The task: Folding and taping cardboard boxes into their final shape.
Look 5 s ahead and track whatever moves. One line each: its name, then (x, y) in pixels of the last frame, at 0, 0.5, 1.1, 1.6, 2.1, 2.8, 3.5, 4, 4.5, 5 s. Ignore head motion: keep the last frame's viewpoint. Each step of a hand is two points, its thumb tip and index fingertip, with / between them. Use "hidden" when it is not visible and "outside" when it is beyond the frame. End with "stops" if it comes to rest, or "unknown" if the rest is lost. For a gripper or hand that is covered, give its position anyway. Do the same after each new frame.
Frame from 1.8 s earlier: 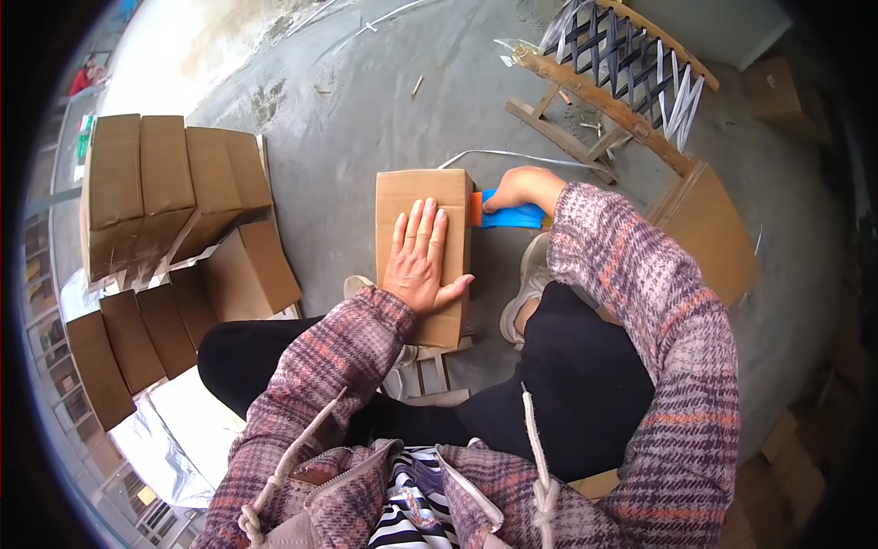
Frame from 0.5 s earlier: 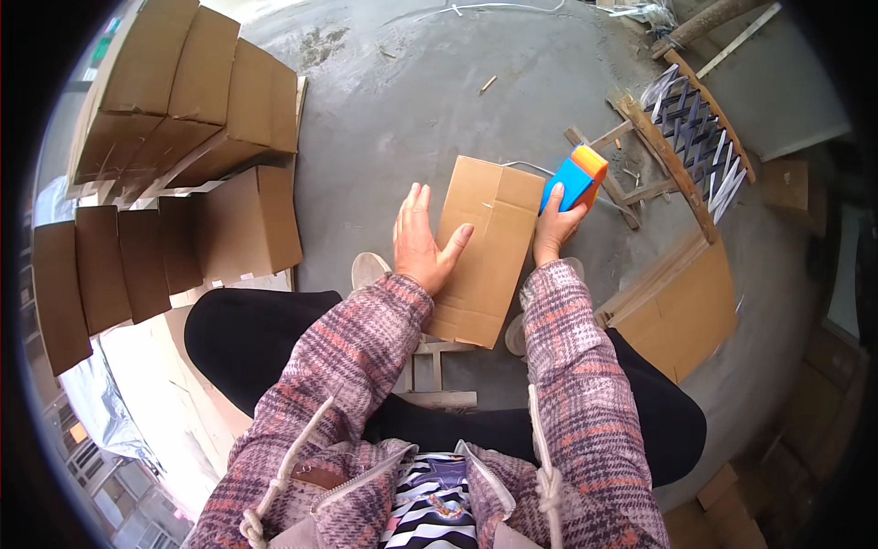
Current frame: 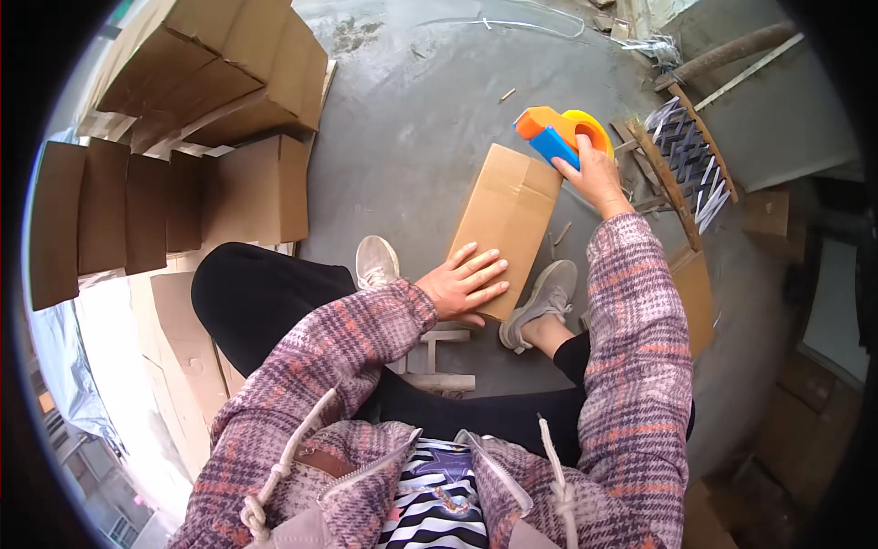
blue and orange tape dispenser: (564, 139) (561, 132) (512, 270) (505, 285) (510, 267) (511, 265) (509, 270) (562, 291) stops
left hand: (481, 325)/(506, 284) (489, 320)/(508, 282) (463, 222)/(479, 220) (437, 228)/(434, 233) (459, 226)/(460, 231) (456, 253)/(447, 240) (506, 323)/(519, 316) (496, 323)/(515, 317) (482, 317)/(497, 258) (481, 313)/(496, 262)
right hand: (557, 155)/(579, 142) (559, 159)/(576, 141) (537, 302)/(551, 248) (514, 289)/(538, 282) (511, 266)/(545, 266) (515, 261)/(544, 265) (505, 268)/(537, 277) (562, 292)/(583, 288) (555, 284)/(576, 280) (550, 285)/(576, 283)

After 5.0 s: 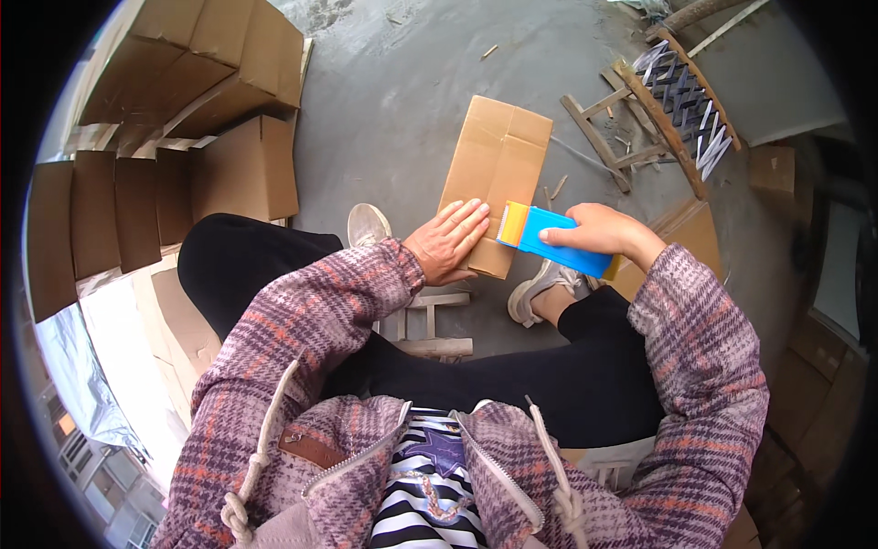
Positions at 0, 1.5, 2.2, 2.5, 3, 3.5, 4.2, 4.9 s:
taped brown cardboard box: (494, 181) (477, 188) (487, 186) (487, 186) (493, 191) (480, 191) (487, 184) (470, 172)
blue and orange tape dispenser: (556, 239) (556, 246) (695, 129) (690, 128) (692, 133) (692, 133) (692, 133) (689, 124)
left hand: (474, 273)/(485, 219) (478, 249)/(485, 200) (476, 234)/(479, 186) (462, 202)/(436, 168) (450, 191)/(446, 180) (510, 112)/(505, 77) (426, 153)/(405, 135) (403, 154)/(382, 135)
right hand: (544, 239)/(573, 237) (538, 243)/(559, 244) (688, 118)/(711, 144) (669, 121)/(700, 121) (548, 189)/(515, 177) (522, 274)/(488, 281) (579, 184)/(572, 174) (672, 141)/(701, 150)

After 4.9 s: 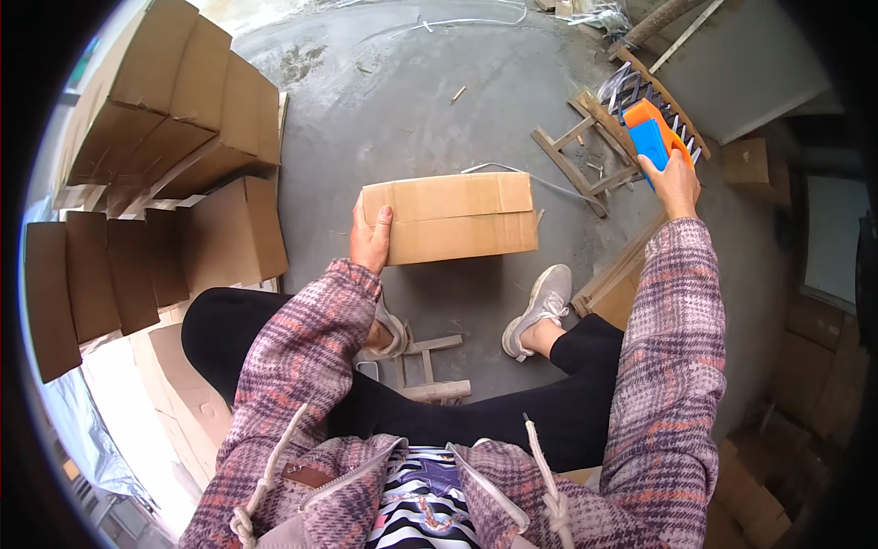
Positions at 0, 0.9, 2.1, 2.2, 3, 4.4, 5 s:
taped brown cardboard box: (450, 217) (475, 213) (475, 213) (475, 213) (467, 216) (472, 215) (463, 215)
blue and orange tape dispenser: (654, 137) (487, 214) (473, 203) (471, 206) (475, 203) (543, 211) (551, 216)
left hand: (385, 207)/(363, 189) (414, 168)/(433, 182) (390, 200)/(395, 206) (393, 200)/(398, 206) (413, 190)/(403, 192) (433, 191)/(405, 163) (480, 204)/(470, 163)
right hand: (640, 157)/(669, 160) (510, 247)/(511, 206) (468, 208)/(505, 196) (468, 209)/(505, 196) (466, 204)/(504, 192) (525, 216)/(562, 205) (539, 218)/(561, 208)

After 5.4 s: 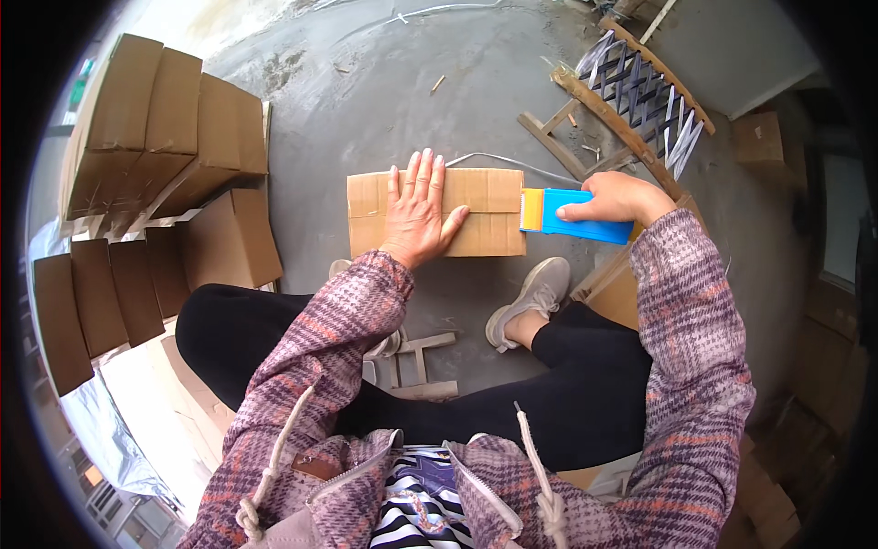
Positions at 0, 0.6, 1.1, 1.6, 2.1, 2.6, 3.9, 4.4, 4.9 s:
taped brown cardboard box: (436, 213) (448, 208) hidden hidden hidden (431, 207) (438, 215) (457, 223) (442, 203)
blue and orange tape dispenser: (579, 215) (563, 220) (586, 224) (598, 229) (549, 214) (659, 150) (649, 115) stops
left hand: (468, 210)/(442, 160) (505, 202)/(486, 155) unknown
right hand: (562, 217)/(588, 206) (561, 221)/(575, 217) (585, 224)/(594, 223) (598, 232)/(605, 230) (536, 209)/(558, 204) (659, 140)/(674, 163) (531, 166)/(514, 157) (555, 178)/(558, 180) (505, 192)/(520, 174)

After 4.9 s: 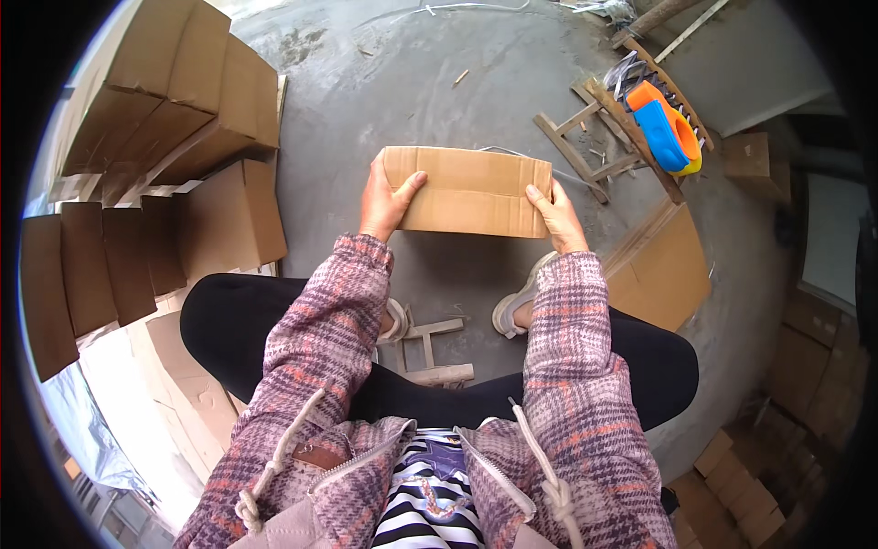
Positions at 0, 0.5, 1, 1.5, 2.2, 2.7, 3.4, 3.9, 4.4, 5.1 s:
taped brown cardboard box: (466, 191) (466, 192) (449, 194) (477, 192) (197, 240) (195, 225) stops
untaped brown cardboard box: (658, 270) (658, 270) (658, 270) (658, 270) (658, 270) (658, 270) (658, 270) (658, 270) (654, 286) (638, 257)
left hand: (424, 176)/(387, 151) (414, 177)/(392, 156) (399, 176)/(386, 166) (397, 165)/(402, 175) (130, 266)/(133, 265) (229, 297)/(226, 296) (282, 250)/(287, 207) (537, 287)/(541, 275) (592, 298)/(585, 275) (627, 363)/(646, 239)
right hand: (527, 186)/(536, 172) (532, 185)/(546, 172) (485, 164)/(505, 133) (562, 166)/(533, 167) (262, 203)/(271, 205) (248, 279)/(251, 241) (727, 374)/(726, 361) (621, 331)/(636, 346) (641, 351)/(628, 356) (710, 305)/(722, 285)

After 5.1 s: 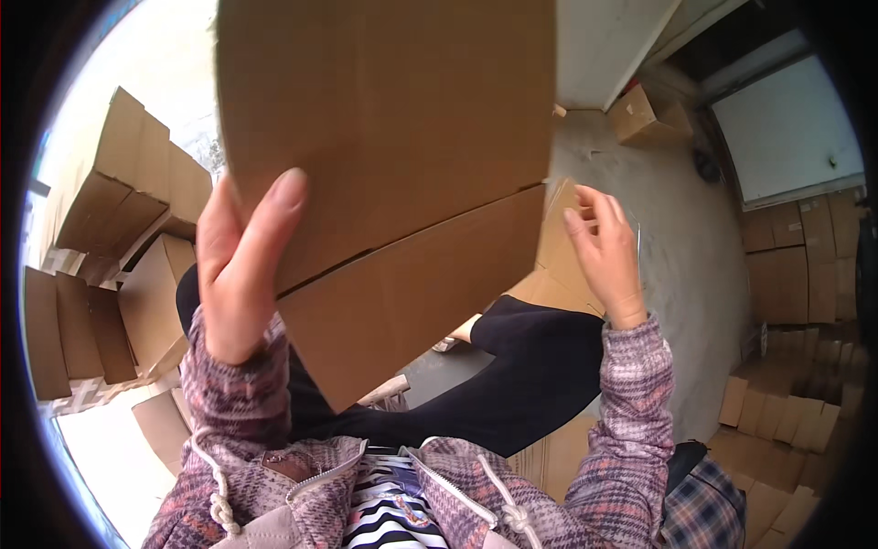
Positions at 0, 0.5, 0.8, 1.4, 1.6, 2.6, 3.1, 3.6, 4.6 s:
untaped brown cardboard box: (388, 172) (332, 268) (337, 263) (334, 246) (341, 237) (341, 244) (348, 245) (355, 247) (359, 245)
left hand: (283, 179)/(300, 136) (344, 270)/(337, 259) (348, 273)/(338, 257) (298, 231)/(294, 231) (309, 221)/(305, 222) (300, 269)/(277, 270) (331, 268)/(317, 255) (368, 305)/(312, 249) (335, 278)/(324, 246)
right hand: (570, 213)/(580, 194) (318, 250)/(339, 230) (332, 241)/(351, 232) (373, 242)/(385, 185) (374, 218)/(383, 161) (407, 201)/(401, 179) (394, 216)/(401, 182) (393, 214)/(405, 179) (395, 175)/(393, 178)

